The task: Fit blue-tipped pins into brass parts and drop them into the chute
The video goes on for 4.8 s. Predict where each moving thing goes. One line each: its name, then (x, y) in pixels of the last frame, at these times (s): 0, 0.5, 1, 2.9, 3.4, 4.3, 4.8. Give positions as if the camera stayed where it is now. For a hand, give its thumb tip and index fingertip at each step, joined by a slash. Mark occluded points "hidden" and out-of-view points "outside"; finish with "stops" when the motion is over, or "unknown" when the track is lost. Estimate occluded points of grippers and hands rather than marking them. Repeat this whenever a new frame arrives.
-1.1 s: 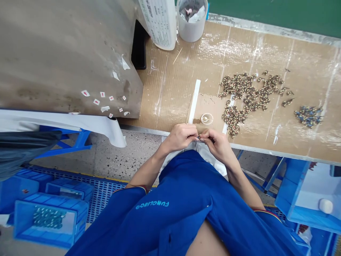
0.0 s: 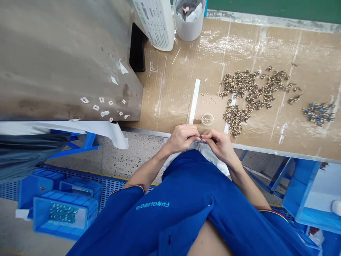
right hand: (201, 137)/(204, 143) (204, 136)/(204, 137) (202, 137)/(204, 141) (310, 125)/(317, 122) (310, 123)/(312, 122) (308, 122)/(311, 123) (306, 122)/(308, 122)

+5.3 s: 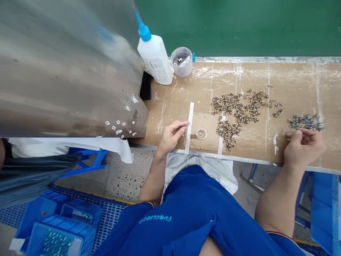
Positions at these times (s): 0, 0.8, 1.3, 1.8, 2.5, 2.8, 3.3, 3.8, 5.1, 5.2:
blue-tipped pin: (189, 124) (193, 135) (193, 141) (193, 141) (192, 140) (192, 140) (192, 141) (192, 141) (199, 146) (202, 146)
thin wooden glue applicator stick: hidden hidden (201, 134) (197, 136) (195, 138) (195, 139) (194, 140) (201, 133) hidden hidden
left hand: (186, 128)/(190, 124) (191, 137)/(193, 135) (192, 141)/(194, 142) (193, 142)/(195, 144) (194, 141)/(194, 143) (193, 141)/(194, 143) (194, 142)/(193, 143) (195, 142)/(192, 143) (200, 146)/(195, 148) (200, 145)/(195, 149)
right hand: (292, 131)/(295, 131) (220, 138)/(220, 132) (204, 135)/(201, 135) (201, 134)/(199, 137) (201, 137)/(199, 140) (198, 138)/(197, 141) (197, 140)/(195, 143) (205, 136)/(203, 135) (207, 145)/(208, 144) (203, 144)/(204, 144)

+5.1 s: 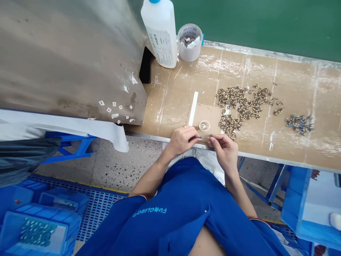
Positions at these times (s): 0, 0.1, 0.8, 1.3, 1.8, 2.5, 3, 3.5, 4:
small brass fitting: (210, 137) (206, 136) (202, 137) (200, 140) (204, 138) stops
right hand: (210, 137)/(209, 137) (206, 136)/(206, 136) (202, 138)/(202, 141) (201, 142)/(203, 146) (204, 137)/(204, 140) (204, 140)/(205, 144) (203, 138)/(203, 141) (203, 138)/(204, 143) (203, 138)/(201, 141)

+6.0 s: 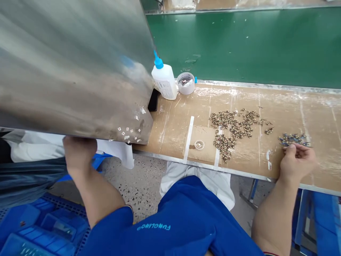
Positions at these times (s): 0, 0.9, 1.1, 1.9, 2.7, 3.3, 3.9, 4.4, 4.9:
blue-tipped pin: hidden (183, 145) (188, 147) (187, 150) (192, 148) (195, 153) stops
thin wooden glue applicator stick: hidden hidden hidden hidden (197, 147) (194, 145) (205, 142) (202, 150) (200, 151)
left hand: (100, 119)/(103, 122) (184, 146)/(184, 145) (188, 149)/(189, 149) (186, 148)/(189, 151) (193, 148)/(194, 145) (197, 153)/(195, 156) stops
right hand: (287, 148)/(292, 146) (288, 148)/(290, 146) (288, 148)/(291, 146) (222, 147)/(221, 145) (200, 145)/(199, 146) (200, 142)/(196, 146) (208, 143)/(206, 146) (206, 149)/(204, 151) (203, 151)/(201, 153)

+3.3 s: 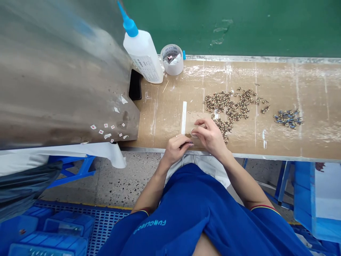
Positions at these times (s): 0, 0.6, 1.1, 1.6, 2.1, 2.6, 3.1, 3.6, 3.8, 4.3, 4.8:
thin wooden glue applicator stick: (190, 134) (202, 130) (199, 139) (197, 140) (197, 142) (201, 132) (218, 115) hidden hidden hidden hidden
right hand: (196, 130)/(193, 135) (206, 131)/(204, 134) (203, 137)/(201, 139) (201, 139)/(198, 142) (199, 141)/(197, 144) (205, 132)/(202, 135) (220, 118)/(217, 118) (216, 115)/(212, 117) (218, 114)/(214, 115) (204, 143)/(203, 141) (197, 145)/(196, 145)

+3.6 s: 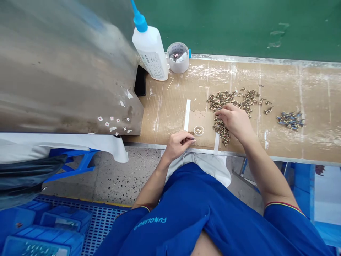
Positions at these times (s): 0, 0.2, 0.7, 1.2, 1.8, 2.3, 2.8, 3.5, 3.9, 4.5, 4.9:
small brass fitting: hidden hidden (206, 140) (200, 141) stops
right hand: (219, 114)/(214, 116) (220, 113)/(217, 114) (207, 140)/(205, 139) (199, 142)/(198, 143) (199, 142)/(198, 145) (198, 143)/(198, 145) (198, 144)/(198, 148) (198, 142)/(197, 143) (198, 141)/(198, 143) (198, 142)/(199, 146) (200, 142)/(199, 144)

